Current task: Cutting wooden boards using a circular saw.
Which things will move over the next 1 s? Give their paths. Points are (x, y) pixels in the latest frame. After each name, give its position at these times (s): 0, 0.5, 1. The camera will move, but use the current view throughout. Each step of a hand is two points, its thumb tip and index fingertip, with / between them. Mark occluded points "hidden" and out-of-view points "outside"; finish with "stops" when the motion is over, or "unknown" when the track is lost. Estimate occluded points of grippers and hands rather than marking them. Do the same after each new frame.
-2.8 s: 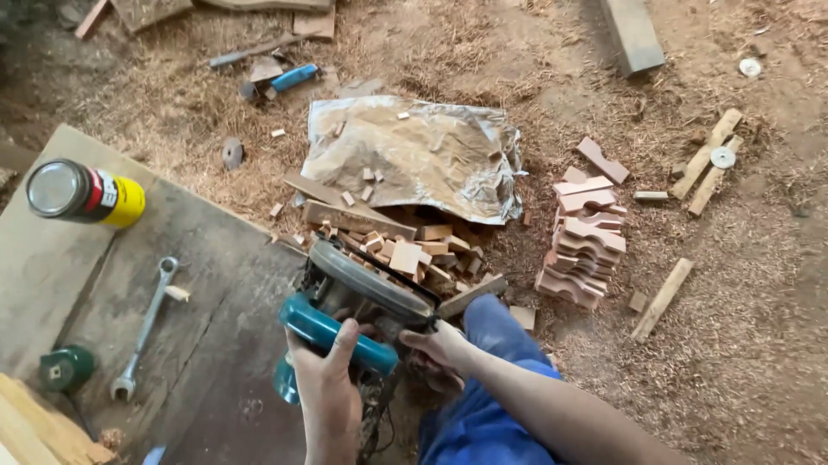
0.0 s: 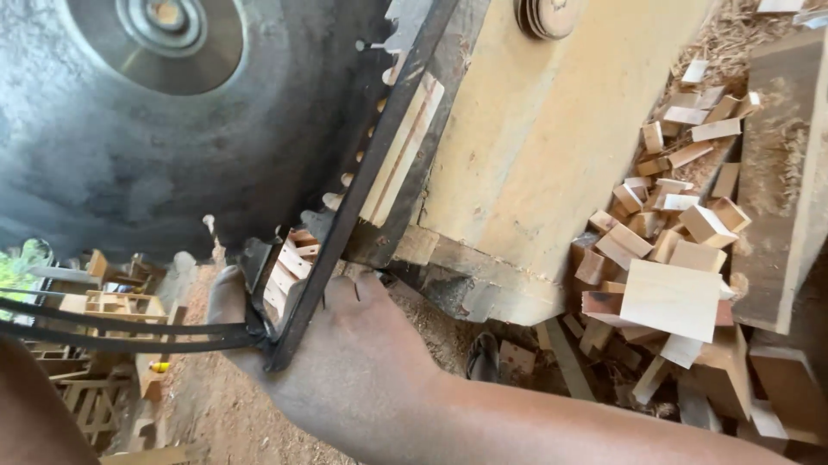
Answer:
teal circular saw: (213, 123) (147, 160) (145, 161)
right hand: (273, 353)/(243, 282) (252, 386)/(201, 313) (242, 362)/(227, 329)

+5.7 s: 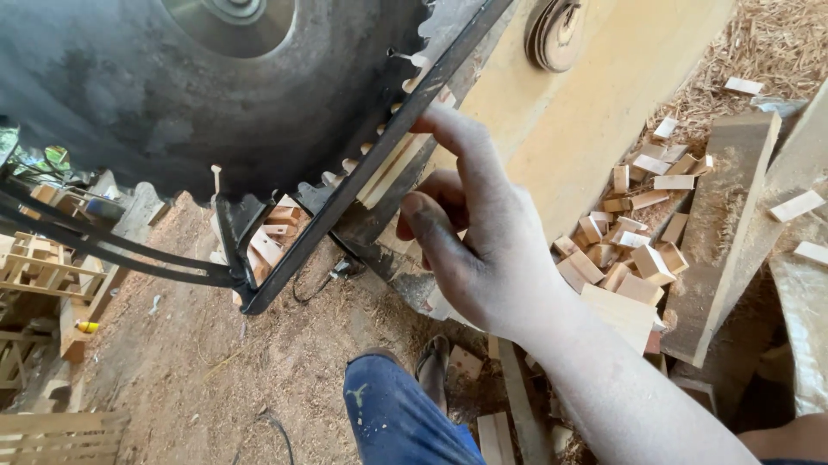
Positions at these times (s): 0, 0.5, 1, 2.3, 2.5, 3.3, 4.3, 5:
teal circular saw: hidden (349, 45) (339, 58) (523, 72) (544, 74) (613, 278) (648, 190) outside
short wooden board with pencil marks: (399, 161) (399, 161) (399, 161) (399, 161) (399, 161) (399, 161) (399, 161) (618, 229)
right hand: (413, 200)/(415, 112) (338, 229)/(378, 277) (374, 217)/(386, 274) unknown

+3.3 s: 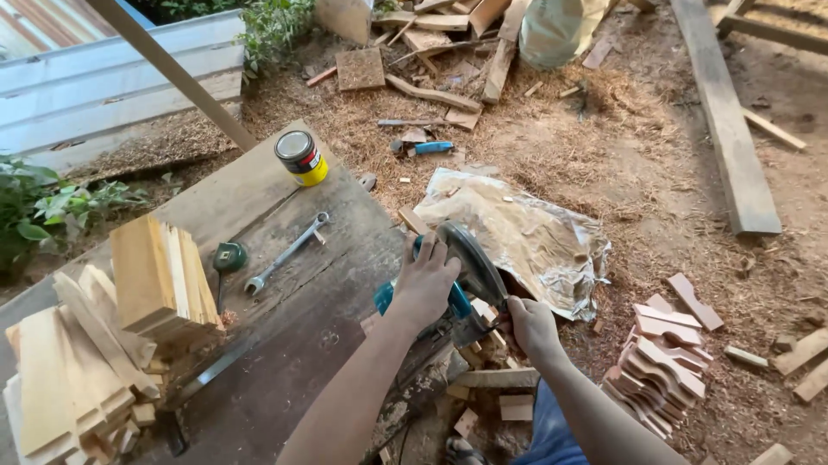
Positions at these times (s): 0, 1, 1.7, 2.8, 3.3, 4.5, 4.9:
teal circular saw: (453, 287) (436, 276) (517, 327) (467, 316) (463, 313) (496, 319) (483, 315)
short wooden board with pencil marks: (379, 374) (379, 374) (408, 310) (399, 300) (404, 303) (398, 305) (397, 304)
left hand: (437, 287)/(446, 275) (386, 307)/(370, 274) (392, 355)/(381, 311) (405, 329)/(393, 298) (390, 368)/(405, 320) (379, 356)/(395, 325) (377, 354)/(393, 328)
right hand: (511, 297)/(503, 321) (452, 301)/(465, 263) (518, 346)/(527, 330) (467, 341)/(479, 330) (466, 332)/(480, 327) (504, 352)/(516, 335) (488, 346)/(502, 331)

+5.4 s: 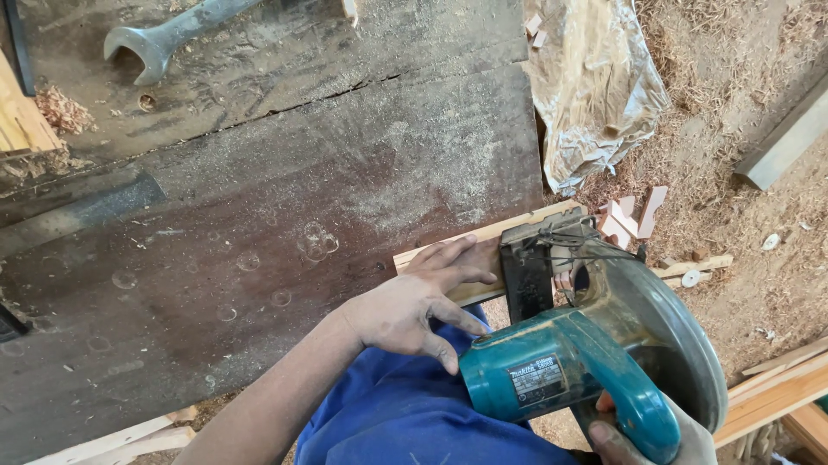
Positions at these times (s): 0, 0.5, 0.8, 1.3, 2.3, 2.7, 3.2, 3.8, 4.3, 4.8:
left hand: (447, 382)/(482, 336) (446, 381)/(480, 336) (445, 379)/(478, 335) (443, 379)/(476, 334) (416, 314)/(421, 263) (501, 437)/(486, 322) (500, 428)/(495, 320) stops
right hand: (595, 422)/(615, 404) (592, 419)/(613, 402) (591, 421)/(610, 404) (586, 416)/(608, 400) (590, 411)/(609, 397) (589, 412)/(607, 395) stops

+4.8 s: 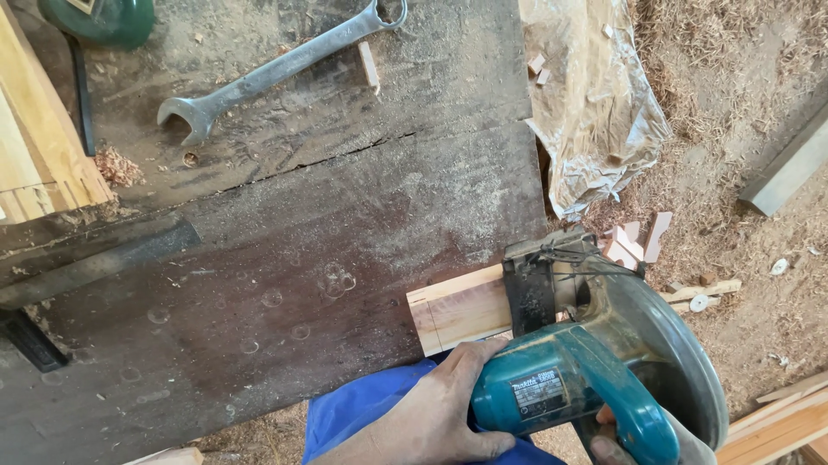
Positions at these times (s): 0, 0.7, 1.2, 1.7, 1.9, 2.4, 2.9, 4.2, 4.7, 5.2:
teal circular saw: (598, 362) (599, 357) (597, 354) (600, 353) (600, 351) (600, 350) (601, 348) (666, 360) hidden hidden
short wooden board with pencil marks: (488, 305) (488, 305) (488, 305) (488, 305) (488, 305) (488, 305) (488, 305) (488, 305) (532, 317) (551, 370)
left hand: (511, 453)/(500, 343) (510, 449)/(501, 342) (502, 443)/(502, 339) (502, 440)/(502, 337) (501, 438)/(504, 338) (503, 444)/(499, 343) (504, 442)/(500, 339) (552, 436)/(548, 317) (618, 347)/(626, 290) (663, 351)/(701, 285)
right hand: (597, 432)/(611, 416) (597, 429)/(611, 411) (597, 428)/(611, 407) (595, 422)/(613, 404) (595, 424)/(613, 405) (598, 423)/(608, 399) (602, 424)/(613, 397) unknown

